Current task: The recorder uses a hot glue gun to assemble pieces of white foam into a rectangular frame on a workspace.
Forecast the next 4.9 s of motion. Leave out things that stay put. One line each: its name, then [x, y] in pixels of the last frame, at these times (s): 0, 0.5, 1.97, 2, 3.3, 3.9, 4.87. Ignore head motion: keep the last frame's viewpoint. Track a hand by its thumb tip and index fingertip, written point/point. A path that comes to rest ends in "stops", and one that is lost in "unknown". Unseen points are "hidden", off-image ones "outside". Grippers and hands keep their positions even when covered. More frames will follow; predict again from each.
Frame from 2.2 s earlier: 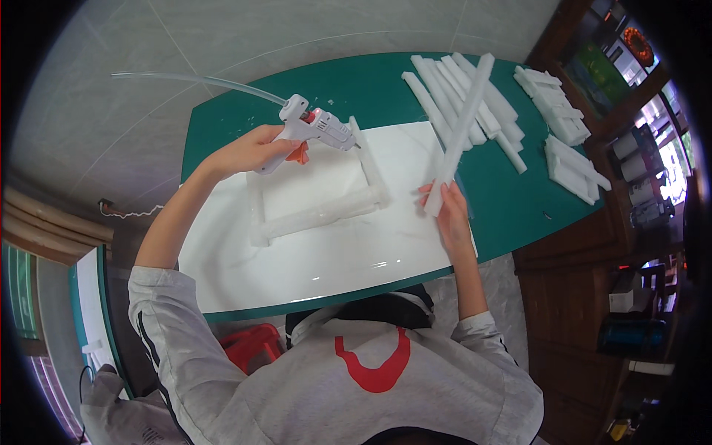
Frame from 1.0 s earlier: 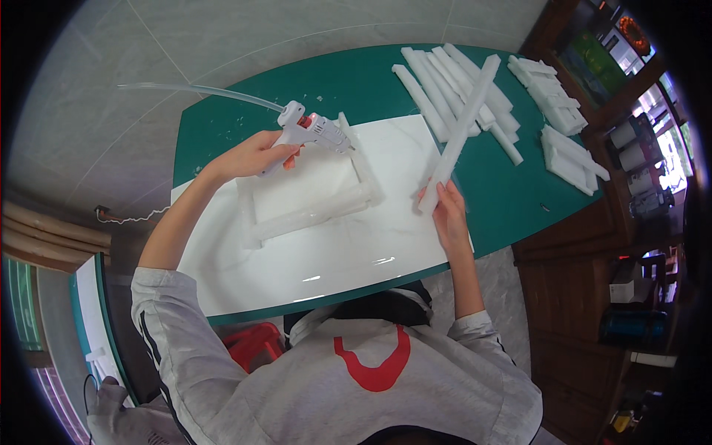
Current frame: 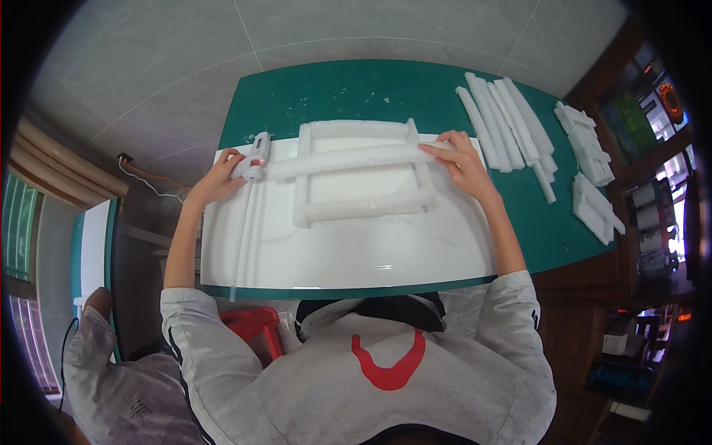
long white foam strip: [350, 158] [352, 160] [361, 163] [362, 163] [364, 161] [377, 161] [591, 218]
rectangular white foam frame: [362, 176] [362, 176] [362, 176] [362, 176] [362, 176] [374, 178] [578, 225]
left hand: [241, 180]/[244, 158] [239, 170]/[253, 148] [274, 188]/[305, 165] [275, 188]/[305, 165] [293, 219]/[285, 196] [308, 223]/[309, 205] [367, 215]/[379, 195]
right hand: [442, 159]/[423, 148] [438, 163]/[424, 151] [436, 169]/[423, 159] [436, 169]/[424, 159] [448, 204]/[445, 191] [436, 208]/[441, 196] [587, 279]/[583, 271]

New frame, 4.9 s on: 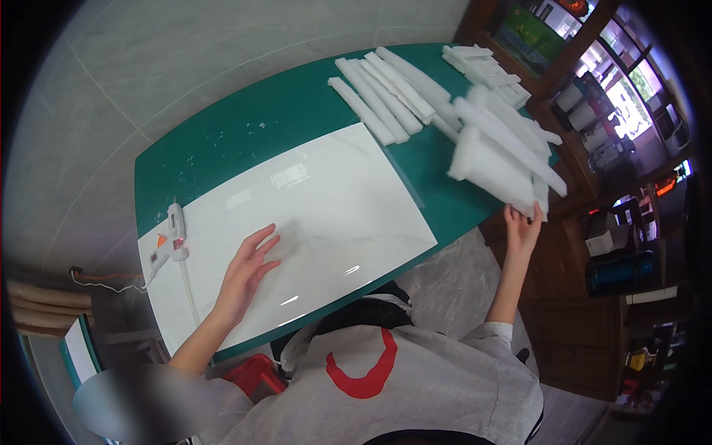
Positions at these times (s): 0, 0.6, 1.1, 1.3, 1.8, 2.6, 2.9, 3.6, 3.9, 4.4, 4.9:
long white foam strip: [514, 146] [516, 165] [509, 150] stops
rectangular white foam frame: [503, 159] [507, 174] [502, 160] stops
pile of white foam strips: [395, 95] [395, 95] [395, 95] [395, 95] [395, 95] [369, 87] [351, 89] [349, 88] [350, 83] stops
translucent spare glue stick: [405, 178] [405, 178] [405, 178] [405, 178] [405, 178] [405, 178] [405, 178] [405, 178] [405, 178] [386, 148] [419, 164]
left hand: [262, 256]/[272, 228] [233, 258]/[237, 236] [213, 271]/[215, 250] [207, 269]/[209, 247] [199, 275]/[200, 251] [198, 298]/[197, 277] [199, 302]/[197, 282] [187, 293]/[187, 275] [191, 298]/[191, 279] [194, 293]/[194, 275] [193, 291]/[193, 272]
right hand: [536, 206]/[530, 198] [536, 202]/[537, 204] [533, 180]/[533, 183] [533, 182]/[534, 191] [425, 95]/[449, 63] [395, 112]/[401, 68] [376, 105]/[385, 63] [375, 140]/[370, 117] [362, 121]/[360, 106] [407, 154]/[411, 144] [436, 176]/[442, 172]

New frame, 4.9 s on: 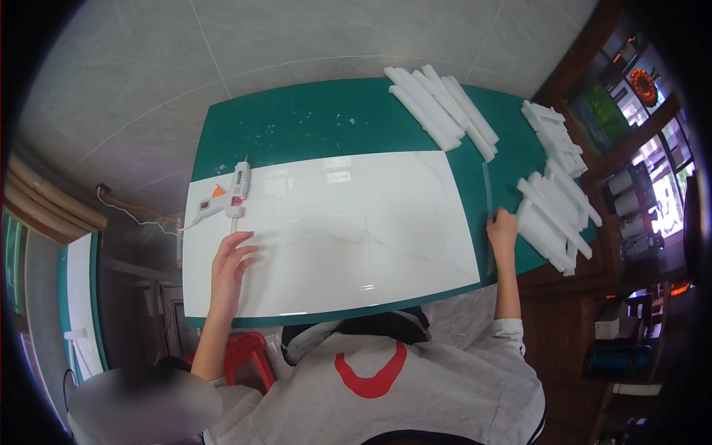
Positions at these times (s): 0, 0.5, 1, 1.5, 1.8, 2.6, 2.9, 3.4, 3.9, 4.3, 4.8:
white hot glue gun: [234, 192] [234, 192] [234, 192] [235, 192] [241, 176] [311, 143] stops
translucent spare glue stick: [489, 206] [503, 195] [507, 170] [504, 175] stops
left hand: [241, 251]/[246, 233] [241, 252]/[247, 235] [213, 230]/[213, 213] [218, 212]/[215, 193] [222, 194]/[219, 178] [292, 155]/[292, 141] [281, 167]/[282, 147] [324, 224]/[337, 216] [326, 237]/[334, 227] [324, 245]/[333, 232] unknown
right hand: [490, 220]/[496, 219] [498, 196]/[497, 198] [498, 166]/[499, 167] [458, 194]/[460, 193] [443, 205]/[442, 203] [425, 219]/[424, 210] [423, 209]/[420, 201] [391, 194]/[382, 186] [391, 198]/[379, 189] stops

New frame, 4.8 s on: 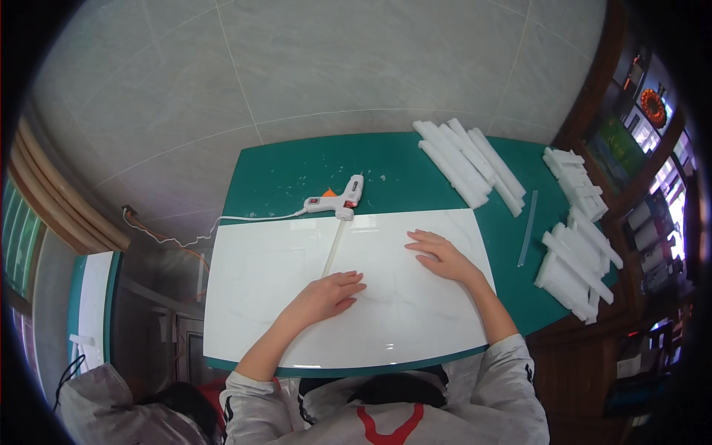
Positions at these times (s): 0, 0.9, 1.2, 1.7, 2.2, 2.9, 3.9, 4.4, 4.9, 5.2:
white hot glue gun: [344, 198] [344, 198] [344, 198] [344, 198] [344, 198] [344, 198] [344, 198] [344, 198] [343, 196] [331, 188]
rectangular white foam frame: hidden [239, 276] [239, 276] [239, 276] [237, 275] [240, 271] [398, 269] [367, 269] stops
long white foam strip: hidden hidden hidden hidden hidden hidden hidden [459, 161] [455, 159] [460, 145]
right hand: [421, 258]/[408, 248] [420, 258]/[408, 248] [420, 258]/[407, 248] [421, 258]/[409, 249] [420, 256]/[408, 247] [422, 253]/[413, 238] [448, 239]/[438, 242] [464, 200]/[469, 188] [461, 198]/[472, 188] [469, 187]/[478, 182]

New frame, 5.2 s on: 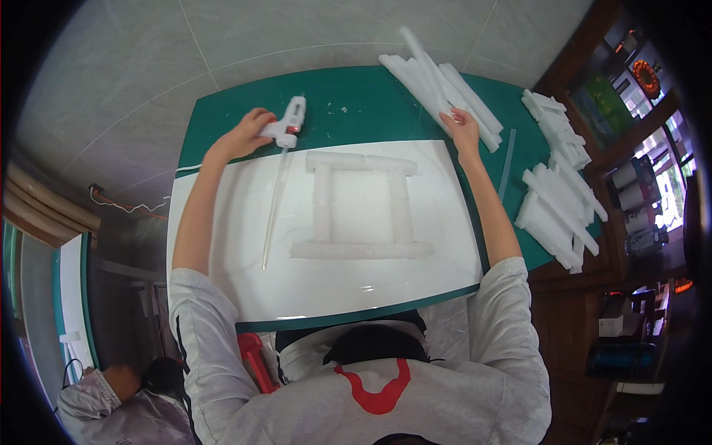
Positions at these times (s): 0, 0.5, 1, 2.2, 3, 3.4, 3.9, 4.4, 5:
white hot glue gun: [287, 123] [188, 133] [205, 187] [221, 207] [269, 181] [321, 173] [322, 171] [306, 155] [202, 150]
long white foam strip: [429, 76] [408, 141] [409, 130] [429, 108] [423, 107] [446, 107] [446, 108] [442, 109] [325, 159]
left hand: [266, 141]/[274, 121] [186, 163]/[190, 145] [207, 211]/[212, 183] [214, 233]/[219, 221] [249, 204]/[262, 192] [302, 194]/[297, 201] [303, 191]/[292, 199] [293, 179]/[285, 189] [201, 171]/[202, 166]
right hand: [440, 119]/[450, 115] [422, 187]/[412, 189] [393, 185]/[388, 181] [423, 150]/[415, 150] [421, 153]/[412, 153] [440, 146]/[428, 145] [440, 146]/[428, 146] [439, 146]/[425, 147] [403, 181]/[388, 162]

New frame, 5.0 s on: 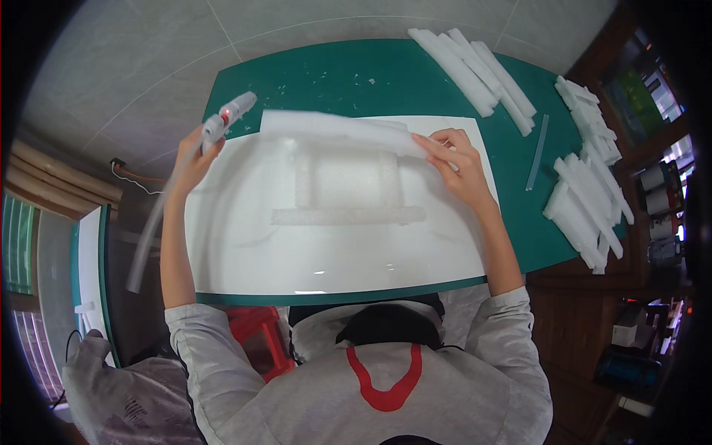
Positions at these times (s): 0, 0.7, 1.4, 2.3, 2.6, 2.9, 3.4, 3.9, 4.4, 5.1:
white hot glue gun: [222, 120] [250, 159] [252, 162] [246, 159] stops
long white foam strip: [350, 130] [345, 160] stops
left hand: [221, 141]/[222, 136] [231, 186]/[238, 159] [230, 187]/[239, 155] [292, 194]/[302, 158] [295, 199]/[305, 160] [298, 195]/[306, 163] [299, 196]/[306, 164] [298, 196]/[307, 166] [301, 194]/[308, 166] [300, 187]/[309, 164]
right hand: [432, 157]/[417, 136] [421, 170]/[399, 157] [424, 171]/[397, 159] [423, 171]/[398, 158] [421, 175]/[395, 158] stops

